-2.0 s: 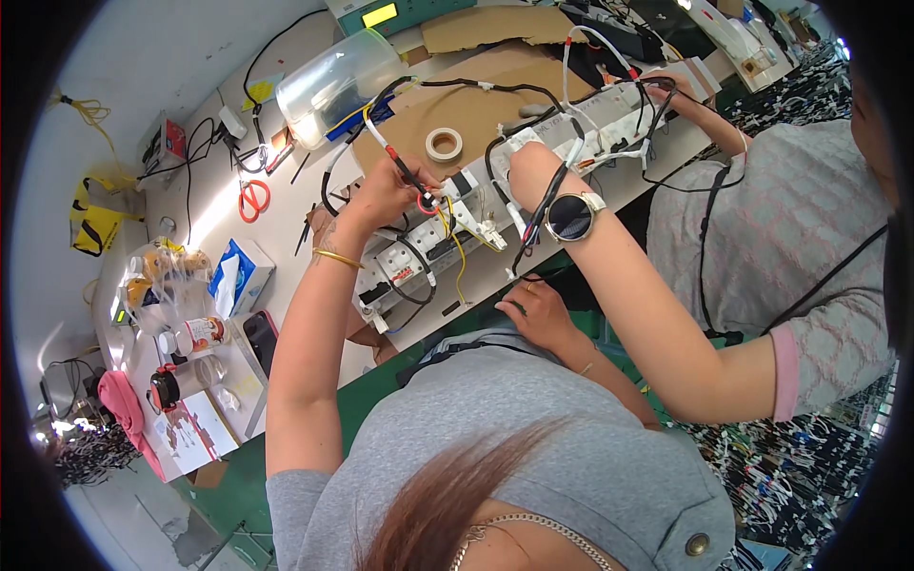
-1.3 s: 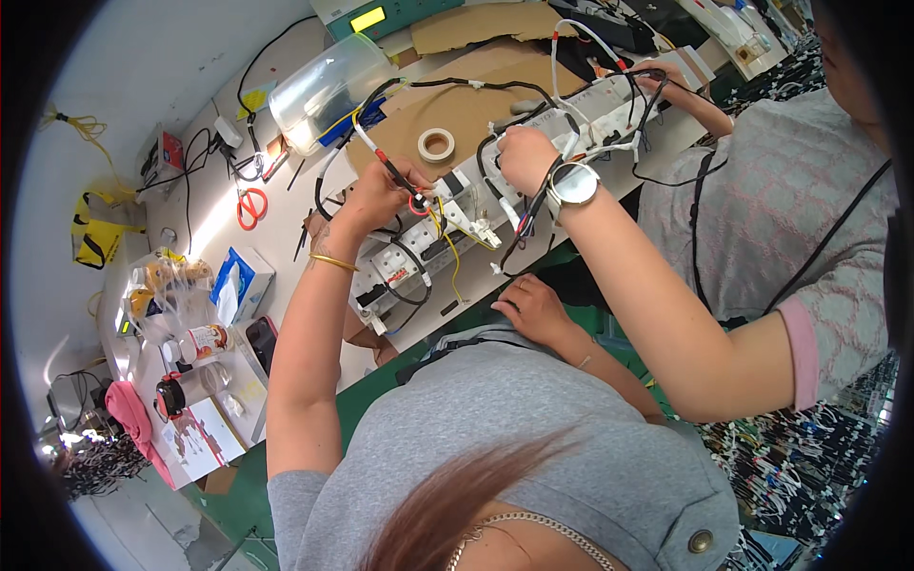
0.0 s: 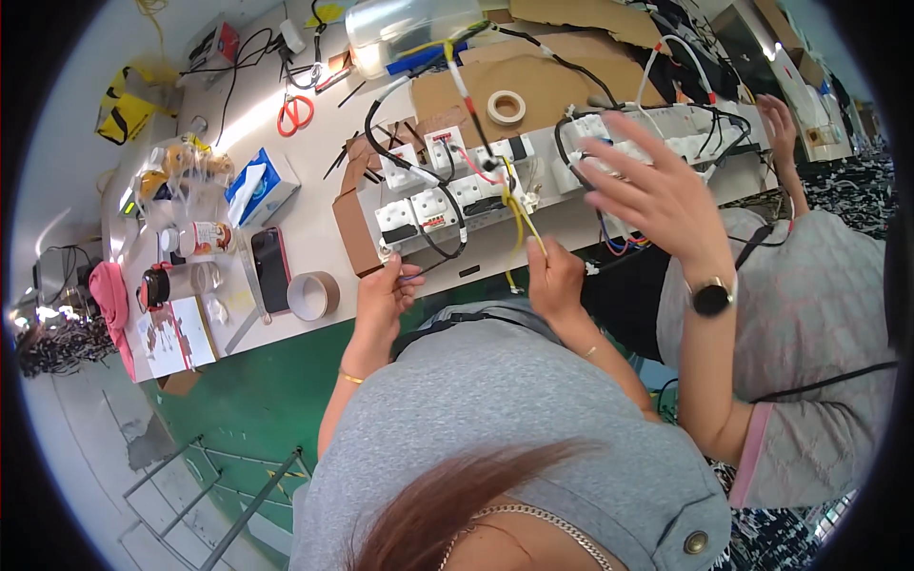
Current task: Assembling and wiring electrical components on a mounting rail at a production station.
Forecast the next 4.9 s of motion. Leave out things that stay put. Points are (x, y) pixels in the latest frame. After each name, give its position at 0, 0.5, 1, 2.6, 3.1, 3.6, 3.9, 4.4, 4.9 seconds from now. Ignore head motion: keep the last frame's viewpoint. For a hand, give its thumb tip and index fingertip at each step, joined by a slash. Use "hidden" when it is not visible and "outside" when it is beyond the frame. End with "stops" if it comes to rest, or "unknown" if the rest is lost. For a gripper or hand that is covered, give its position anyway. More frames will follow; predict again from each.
black wire harness with white connectors: (540, 47) (444, 116) (576, 378) hidden hidden hidden hidden hidden hidden
black wire harness with white connectors: hidden hidden hidden hidden (654, 511) (669, 470) (657, 377) (654, 342) (645, 243)
left hand: (402, 255)/(426, 274) (192, 213)/(255, 217) (454, 414)/(493, 383) (672, 563)/(734, 541) (731, 517)/(694, 511) (768, 456)/(691, 453) (717, 327)/(678, 346) unknown
right hand: (540, 240)/(544, 258) (512, 85)/(478, 107) (624, 380)/(590, 373) unknown

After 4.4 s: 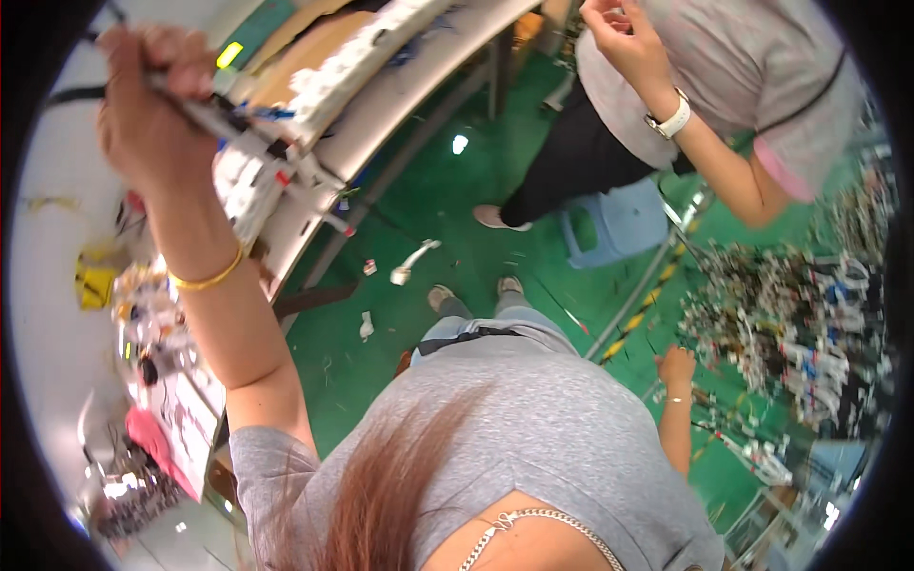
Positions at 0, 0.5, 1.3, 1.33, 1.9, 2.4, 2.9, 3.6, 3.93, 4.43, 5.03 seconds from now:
black wire harness with white connectors: (236, 126) (285, 97) (201, 157) (196, 163) (202, 146) (207, 132) (145, 219) (227, 70) (239, 68) (238, 63) (252, 43)
right hand: (658, 350)/(672, 349) (390, 188)/(386, 151) (404, 38)/(410, 49) (408, 30)/(415, 42) (383, 212)/(392, 159) (213, 202)/(228, 238) (163, 172)/(175, 187) (273, 231)/(268, 220) (266, 197)/(267, 183) (283, 158)/(276, 155) (272, 159)/(275, 157)

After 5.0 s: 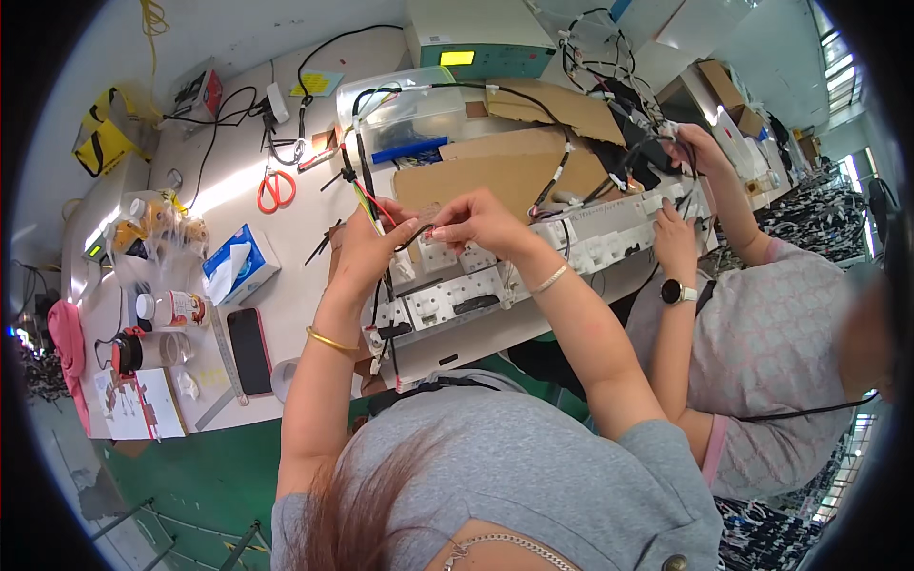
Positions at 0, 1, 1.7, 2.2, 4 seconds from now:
left hand: (419, 232)/(406, 218) (421, 222)/(414, 224) (424, 236)/(414, 233) (429, 245)/(419, 247) (372, 233)/(370, 228)
right hand: (441, 236)/(442, 233) (452, 272)/(452, 261) (453, 236)/(445, 232) (446, 241)/(438, 238) (478, 246)/(475, 240)

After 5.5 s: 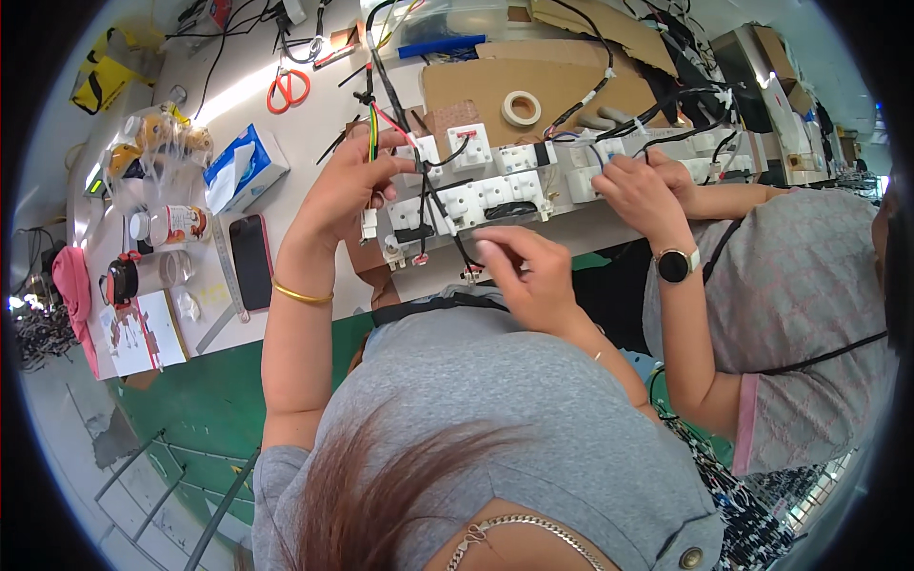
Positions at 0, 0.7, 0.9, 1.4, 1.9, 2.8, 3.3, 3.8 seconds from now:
black wire harness with white connectors: (583, 20) outside outside outside outside (589, 15) (611, 56) (609, 55)
left hand: (412, 163)/(416, 150) (412, 125)/(417, 100) (408, 136)/(411, 116) (416, 134)/(421, 123) (434, 145)/(439, 142) (422, 156)/(427, 148) (386, 139)/(392, 125) (399, 150)/(403, 137)
right hand: (494, 254)/(488, 241) (440, 169)/(439, 146) (444, 165)/(433, 147) (442, 156)/(447, 148) (444, 144)/(446, 136) (440, 149)/(450, 144) (521, 225)/(526, 239) (466, 255)/(476, 234)

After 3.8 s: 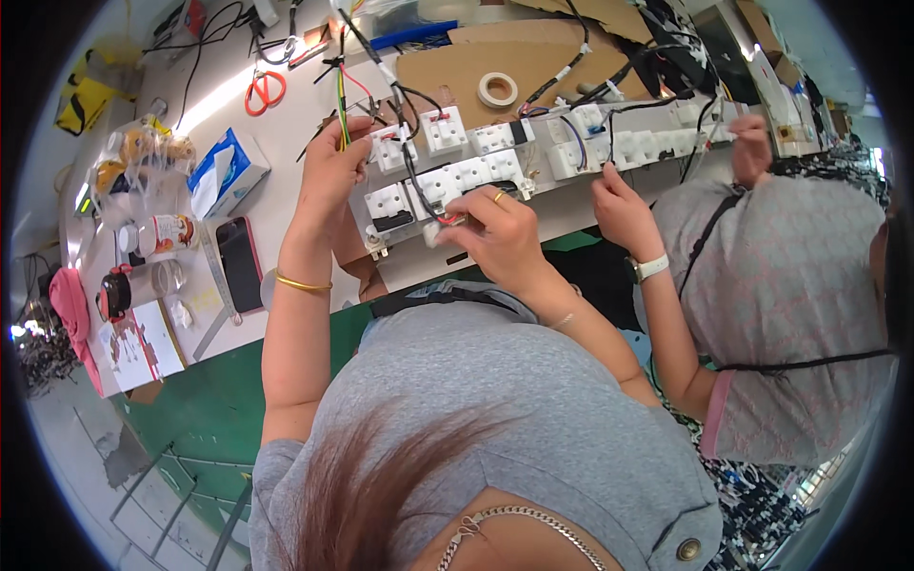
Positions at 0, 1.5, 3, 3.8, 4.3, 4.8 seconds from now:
black wire harness with white connectors: (581, 29) outside outside (546, 11) (539, 32) (535, 71)
left hand: (375, 141)/(380, 128) (436, 221)/(381, 165) (342, 134)/(334, 129) (375, 227)/(381, 225) (364, 243)/(367, 240) unknown
right hand: (449, 240)/(458, 218) (463, 210)/(457, 192) (432, 221)/(449, 218) (449, 260)/(436, 255) (422, 287)/(428, 277) (429, 270)/(435, 264)

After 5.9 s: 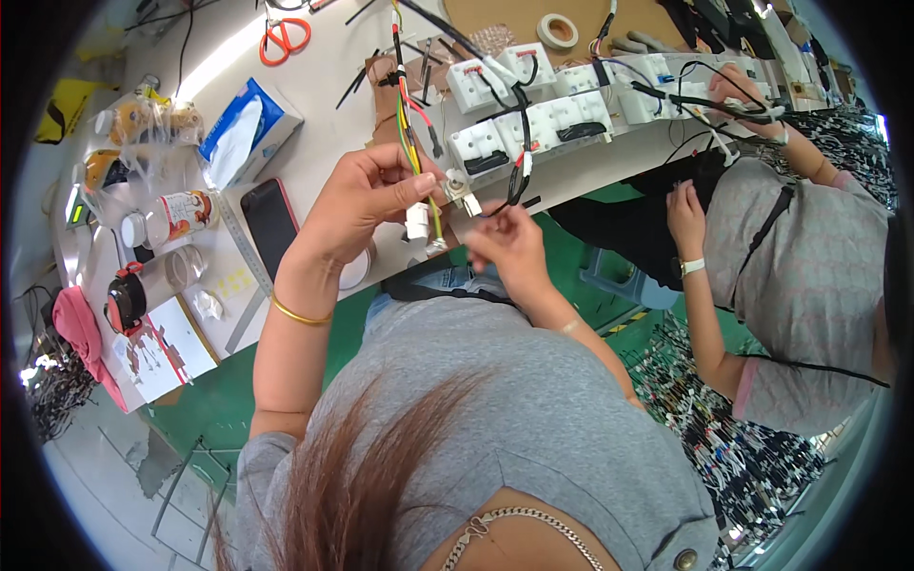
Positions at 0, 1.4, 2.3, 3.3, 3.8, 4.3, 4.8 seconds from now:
black wire harness with white connectors: (611, 11) outside outside (631, 10) outside outside outside
left hand: (442, 185)/(439, 182) (540, 144)/(541, 156) (562, 158)/(551, 150) (568, 149)/(541, 128) (574, 187)/(563, 166) (580, 212)/(581, 202) (777, 495)/(783, 488)
right hand: (486, 232)/(489, 224) (585, 179)/(585, 156) (579, 176)/(590, 159) (586, 210)/(593, 201) (580, 104)/(585, 95) (557, 74)/(564, 73) (576, 80)/(588, 75)

